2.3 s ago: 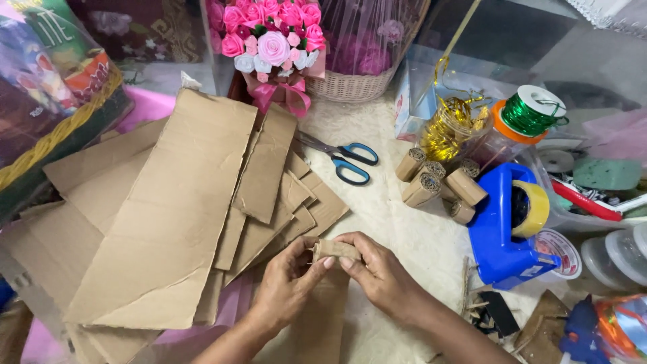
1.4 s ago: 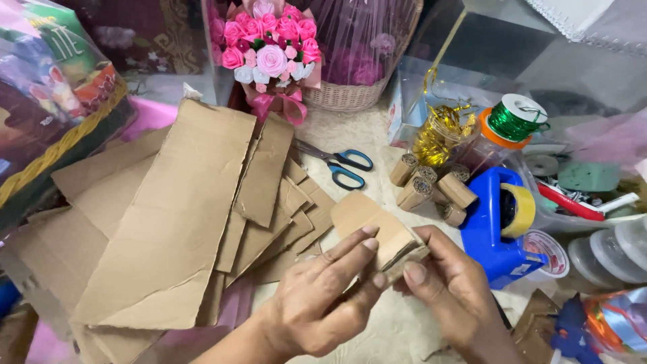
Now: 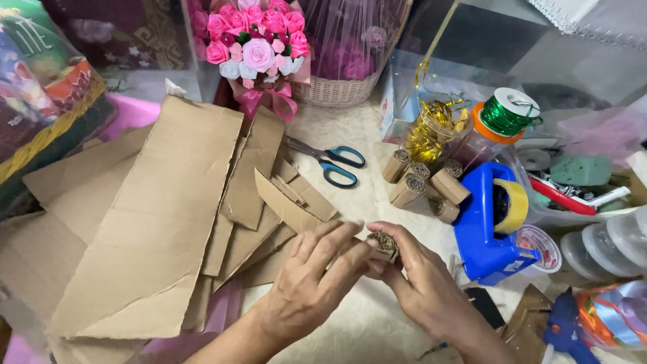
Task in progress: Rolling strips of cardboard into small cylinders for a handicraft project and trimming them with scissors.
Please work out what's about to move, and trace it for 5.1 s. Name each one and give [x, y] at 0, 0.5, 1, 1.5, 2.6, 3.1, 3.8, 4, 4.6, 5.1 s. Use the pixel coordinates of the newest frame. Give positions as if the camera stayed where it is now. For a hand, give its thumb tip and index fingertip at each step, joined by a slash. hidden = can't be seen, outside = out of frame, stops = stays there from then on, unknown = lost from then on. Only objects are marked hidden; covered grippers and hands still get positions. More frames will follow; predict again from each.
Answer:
rolled cardboard strip: [376, 248] [381, 272] [387, 244] [393, 250] [388, 235] [385, 233] [379, 222] [371, 203] [359, 187] [366, 193]
left hand: [365, 262]/[370, 243] [380, 291]/[393, 253] [386, 261]/[401, 232] [374, 254]/[391, 245] [371, 240]/[383, 227] [369, 240]/[381, 224] [376, 237]/[369, 210] [368, 221]/[355, 193] [360, 206]/[339, 181] [364, 203]/[366, 175]
right hand: [376, 263]/[367, 227] [375, 289]/[407, 213] [376, 254]/[437, 161] [518, 220]/[516, 201] [527, 266]/[528, 274] [519, 270]/[513, 270] [510, 277]/[516, 296] [515, 257]/[504, 278] [392, 209]/[387, 189] [383, 193]/[403, 166]

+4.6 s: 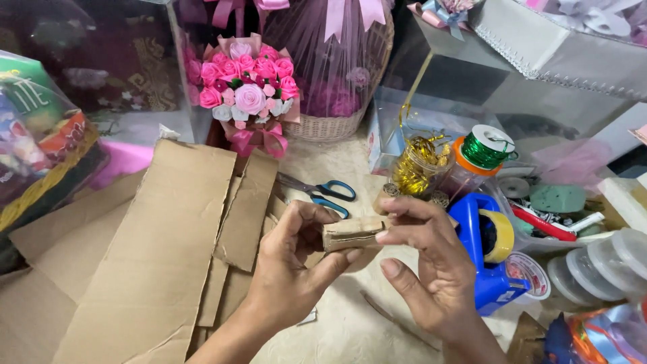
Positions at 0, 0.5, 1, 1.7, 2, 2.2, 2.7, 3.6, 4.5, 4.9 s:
rolled cardboard strip: [353, 236] [360, 240] [362, 239] [355, 241] [354, 238] [354, 240] [354, 237] [361, 246] [338, 319] [336, 345]
left hand: [355, 252]/[334, 229] [358, 250]/[358, 221] [356, 249]/[353, 217] [350, 242]/[351, 219] [352, 245]/[355, 220] [351, 244]/[355, 219] [353, 247]/[352, 215] [361, 260]/[349, 237] outside/[353, 350] outside
right hand: [386, 259]/[381, 239] [376, 240]/[394, 215] [386, 237]/[406, 219] [379, 247]/[369, 250] [372, 241]/[364, 241] [368, 238]/[364, 236] [371, 236]/[363, 216] [380, 235]/[361, 230] [370, 359]/[361, 348] outside

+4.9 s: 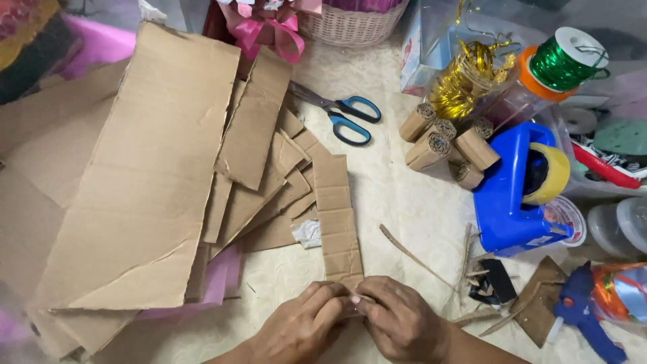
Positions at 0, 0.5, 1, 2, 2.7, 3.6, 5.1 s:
rolled cardboard strip: [346, 273] [336, 270] [343, 275] [340, 261] [345, 269] [346, 257] [341, 241]
left hand: [347, 312]/[349, 300] [346, 311]/[344, 298] [345, 332]/[346, 288] [342, 303]/[344, 283] [341, 315]/[340, 305] [340, 283]/[340, 268] [344, 258]/[338, 249]
right hand: [365, 308]/[358, 300] [364, 302]/[350, 291] [361, 311]/[355, 303] [357, 284]/[339, 271] [355, 317]/[356, 287] [353, 298]/[355, 265] [342, 295]/[351, 248]

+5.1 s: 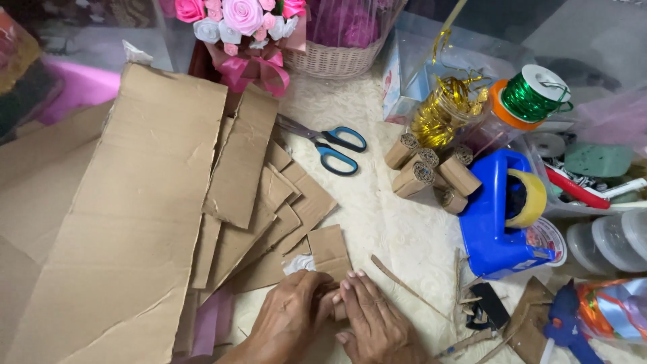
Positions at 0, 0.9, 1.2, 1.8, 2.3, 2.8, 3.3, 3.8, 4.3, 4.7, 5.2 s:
rolled cardboard strip: [334, 278] [338, 274] [346, 299] [344, 298] [345, 295] [347, 298] [344, 298] [346, 290] [339, 280] [346, 273] [351, 262]
left hand: [337, 294]/[331, 284] [323, 288]/[325, 274] [344, 319]/[333, 316] [362, 344]/[343, 275] outside/[373, 303] [347, 330]/[370, 294] [354, 330]/[347, 275] [348, 315]/[338, 249] [344, 316]/[330, 254] [342, 300]/[348, 265] [331, 265]/[339, 263]
right hand: [338, 337]/[344, 285] [352, 279]/[343, 237] outside/[346, 295] outside/[340, 296] outside/[343, 298] outside/[344, 296] [340, 352]/[345, 290] outside/[355, 299] [349, 294]/[336, 269] [353, 268]/[327, 241] [353, 253]/[341, 218]

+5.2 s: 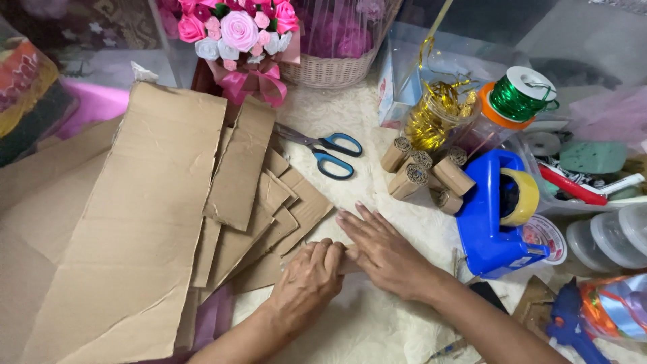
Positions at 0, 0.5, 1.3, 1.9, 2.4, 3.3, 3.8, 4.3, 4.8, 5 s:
rolled cardboard strip: [346, 260] [364, 276] [349, 291] [354, 300] [327, 265] [316, 257] [315, 254] [321, 250] [318, 243] [319, 242]
blue and black scissors: [317, 148] [317, 148] [317, 148] [317, 148] [317, 148] [315, 144] [361, 194] [356, 279] [363, 282] [371, 291]
left hand: [327, 263]/[335, 261] [360, 295]/[358, 262] [357, 286]/[352, 264] [368, 341]/[377, 258] [358, 279]/[351, 265] [335, 260]/[322, 249] [333, 256]/[319, 246] [323, 270]/[322, 233] [315, 267]/[318, 228] [316, 264]/[317, 226]
right hand: [347, 250]/[335, 217] [368, 301]/[366, 246] [347, 306]/[350, 273] [367, 277]/[339, 272] [354, 274]/[332, 311] [336, 163]/[335, 139] [376, 216]/[378, 208] [344, 316]/[371, 278] [350, 315]/[388, 299] [358, 320]/[397, 312]

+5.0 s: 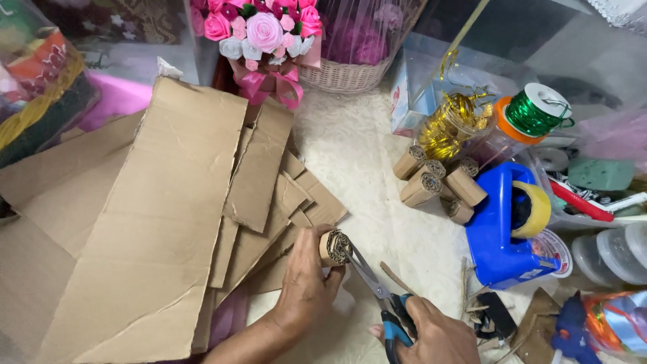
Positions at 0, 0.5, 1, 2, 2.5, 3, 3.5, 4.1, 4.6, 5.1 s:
rolled cardboard strip: [335, 248] [334, 247] [343, 262] [361, 286] [359, 286] [359, 278] [363, 286] [361, 282] stops
blue and black scissors: [385, 298] [388, 297] [419, 297] [393, 274] [385, 294] [381, 282] [425, 260] [437, 264] [431, 276] [427, 276]
left hand: [331, 270]/[334, 232] [331, 268]/[331, 234] [362, 278]/[352, 260] [387, 309]/[375, 288] [382, 318]/[386, 294] [380, 302]/[368, 279] [380, 306]/[366, 277] [371, 305]/[366, 269] [363, 303]/[367, 270] [364, 299]/[368, 267]
right hand: [370, 327]/[409, 320] [382, 313]/[411, 318] [398, 311]/[409, 316] [387, 296]/[399, 296] [373, 334]/[369, 313] [395, 287]/[364, 269] [402, 281]/[398, 252] [415, 277]/[420, 251] [418, 288]/[428, 262] [412, 288]/[411, 262]

